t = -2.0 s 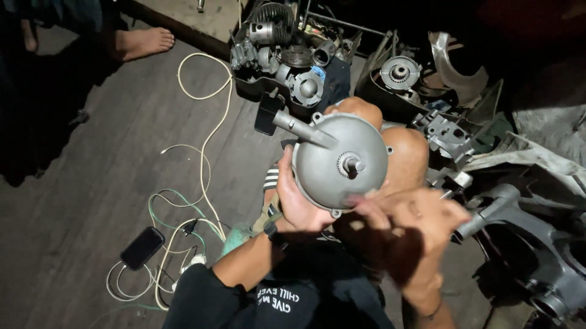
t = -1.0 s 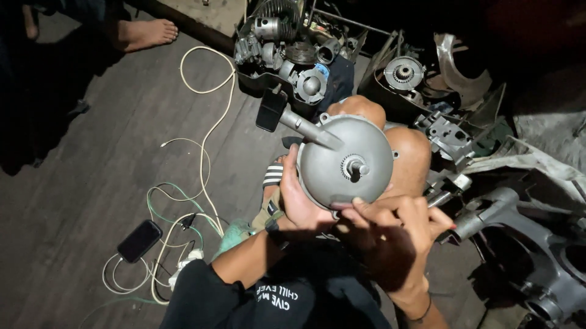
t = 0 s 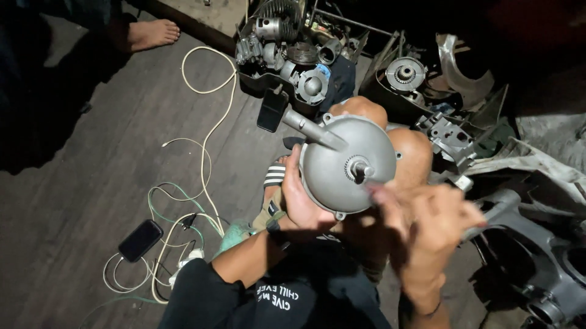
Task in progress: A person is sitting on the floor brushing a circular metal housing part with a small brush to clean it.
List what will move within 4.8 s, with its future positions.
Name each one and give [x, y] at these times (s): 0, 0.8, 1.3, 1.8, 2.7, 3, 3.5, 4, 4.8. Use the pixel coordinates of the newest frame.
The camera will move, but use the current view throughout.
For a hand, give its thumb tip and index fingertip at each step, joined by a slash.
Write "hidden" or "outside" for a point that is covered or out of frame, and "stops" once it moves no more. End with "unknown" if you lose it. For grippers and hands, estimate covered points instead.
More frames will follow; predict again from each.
small red-handled brush: [389, 194] [399, 192] [393, 191] [378, 201] [399, 191] [395, 195] [405, 193] [406, 188] [400, 188]
left hand: [296, 149]/[337, 140] [300, 149]/[335, 134] [302, 150]/[335, 134] [301, 149]/[327, 133] [307, 146]/[334, 130] [308, 145]/[334, 129] [307, 146]/[348, 135] [308, 144]/[342, 128] [298, 144]/[343, 135]
right hand: [374, 194]/[396, 201] [386, 190]/[401, 189] [384, 191]/[395, 197] [369, 199]/[373, 206] [387, 190]/[402, 192] [380, 195]/[397, 203] [392, 192]/[408, 197] [394, 187]/[408, 189] [389, 188]/[403, 190]

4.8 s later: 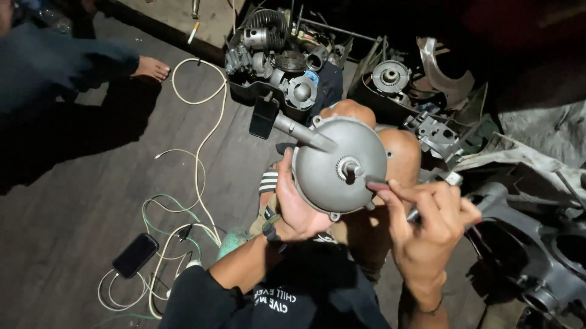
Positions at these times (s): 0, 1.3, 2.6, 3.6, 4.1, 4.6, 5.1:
round gray metal housing with shaft: [340, 164] [354, 175] [358, 172] [364, 175] [363, 175] [357, 171] [359, 172]
small red-handled brush: [390, 189] [407, 203] [402, 201] [399, 216] [392, 218] [380, 220] [371, 223]
left hand: [289, 151]/[333, 141] [312, 155]/[346, 143] [309, 152]/[355, 146] [318, 152]/[362, 143] [315, 154]/[356, 144] [308, 153]/[350, 144] [310, 155]/[342, 144]
right hand: [379, 189]/[393, 191] [400, 204]/[403, 200] [392, 201]/[406, 202] [398, 218]/[404, 218] [385, 229]/[399, 225] [372, 229]/[370, 223] [365, 226]/[374, 216]

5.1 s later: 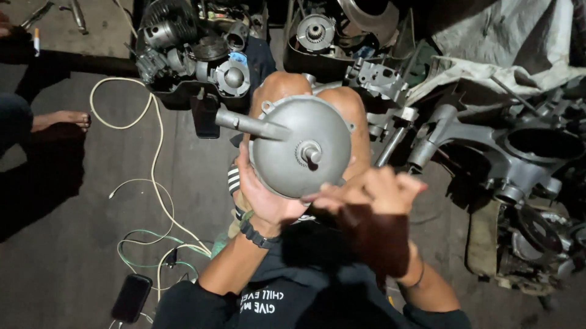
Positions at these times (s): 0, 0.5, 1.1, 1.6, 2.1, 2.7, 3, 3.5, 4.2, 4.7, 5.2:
round gray metal housing with shaft: [301, 146] [314, 150] [340, 155] [364, 154] [351, 156] [323, 160] [319, 154] stops
small red-handled brush: [322, 196] [365, 176] [385, 189] [404, 183] [388, 186] [361, 190] [375, 164] [342, 196] [368, 179] [357, 182] [364, 180]
left hand: [244, 146]/[276, 123] [260, 146]/[289, 120] [255, 138]/[301, 119] [227, 147]/[209, 127] [235, 144]/[233, 133] [280, 150]/[327, 123] [269, 148]/[311, 129] [274, 151]/[307, 135] [271, 152]/[310, 134] [268, 154]/[313, 120] [270, 157]/[318, 138]
right hand: [317, 201]/[323, 188] [346, 179]/[359, 172] [353, 167]/[361, 156] [378, 163]/[383, 152] [362, 163]/[368, 154] [323, 176]/[337, 159] [374, 162]/[382, 159] [348, 208]/[346, 201] [355, 174]/[362, 183] [359, 199]/[353, 191] [354, 174]/[373, 186]

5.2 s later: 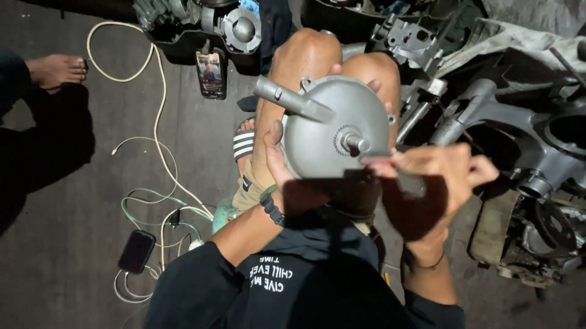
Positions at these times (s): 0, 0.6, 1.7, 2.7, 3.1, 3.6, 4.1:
small red-handled brush: [382, 162] [357, 188] [345, 186] [348, 185] [376, 159] [384, 155] [383, 155]
left hand: [277, 127]/[332, 108] [274, 127]/[330, 96] [271, 120]/[324, 71] [264, 119]/[305, 87] [263, 119]/[300, 95] [259, 128]/[274, 116] [271, 106]/[322, 66]
right hand: [371, 154]/[391, 169] [344, 184]/[361, 190] [360, 173]/[364, 173] [336, 177]/[350, 179] [369, 153]/[382, 160] [370, 148]/[382, 151] [368, 148]/[378, 151]

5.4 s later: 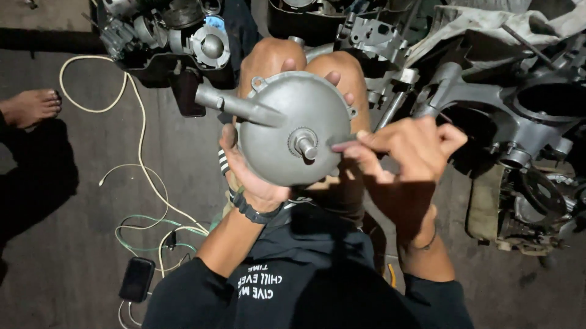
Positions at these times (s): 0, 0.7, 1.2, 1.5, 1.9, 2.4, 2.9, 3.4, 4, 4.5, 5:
small red-handled brush: [353, 145] [347, 165] [333, 171] [350, 153] [320, 175] [312, 172] [313, 168] [314, 169] [327, 157] [335, 153] [347, 150]
left hand: [230, 129]/[258, 105] [230, 131]/[261, 105] [230, 129]/[255, 105] [229, 133]/[252, 110] [224, 122]/[258, 89] [237, 111]/[277, 63] [241, 127]/[267, 100] [246, 125]/[269, 101] [243, 118]/[281, 68] [237, 108]/[278, 70] [232, 112]/[282, 87]
right hand: [342, 138]/[356, 148] [329, 161]/[338, 158] [331, 197]/[335, 182] [345, 155]/[346, 164] [317, 176]/[321, 173] [310, 188]/[298, 184] [313, 176]/[315, 173] [310, 179]/[312, 158] [326, 159]/[312, 155] [335, 155]/[325, 147] [335, 158]/[333, 142]

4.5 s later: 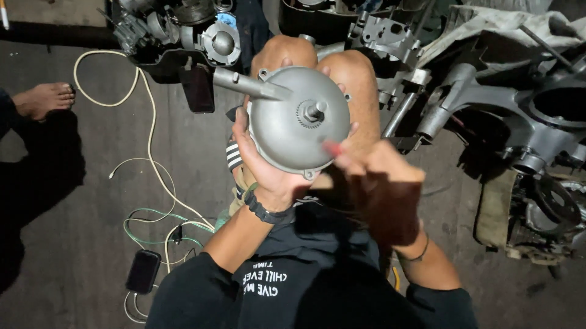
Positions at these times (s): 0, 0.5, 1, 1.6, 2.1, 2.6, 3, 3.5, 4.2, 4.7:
round gray metal housing with shaft: [299, 119] [302, 119] [295, 127] [303, 142] [306, 159] [305, 156] [306, 157] [302, 155] [280, 111] [297, 130]
small red-handled brush: [341, 153] [352, 150] [352, 151] [353, 153] [367, 133] [360, 135] [363, 136] [362, 139] [333, 160] [346, 100]
left hand: [245, 107]/[285, 70] [239, 111]/[289, 88] [238, 110]/[296, 80] [237, 132]/[312, 84] [244, 132]/[333, 115] [250, 166]/[328, 122] [249, 170]/[337, 123] [251, 145]/[328, 114] [225, 103]/[273, 57] [246, 127]/[280, 95]
right hand: [341, 155]/[331, 147] [341, 158]/[339, 142] [352, 161]/[357, 165] [358, 161]/[365, 152] [372, 138]/[375, 133] [362, 140]/[366, 135] [363, 141]/[369, 133] [364, 145]/[365, 137] [323, 183]/[333, 155] [355, 128]/[347, 91]

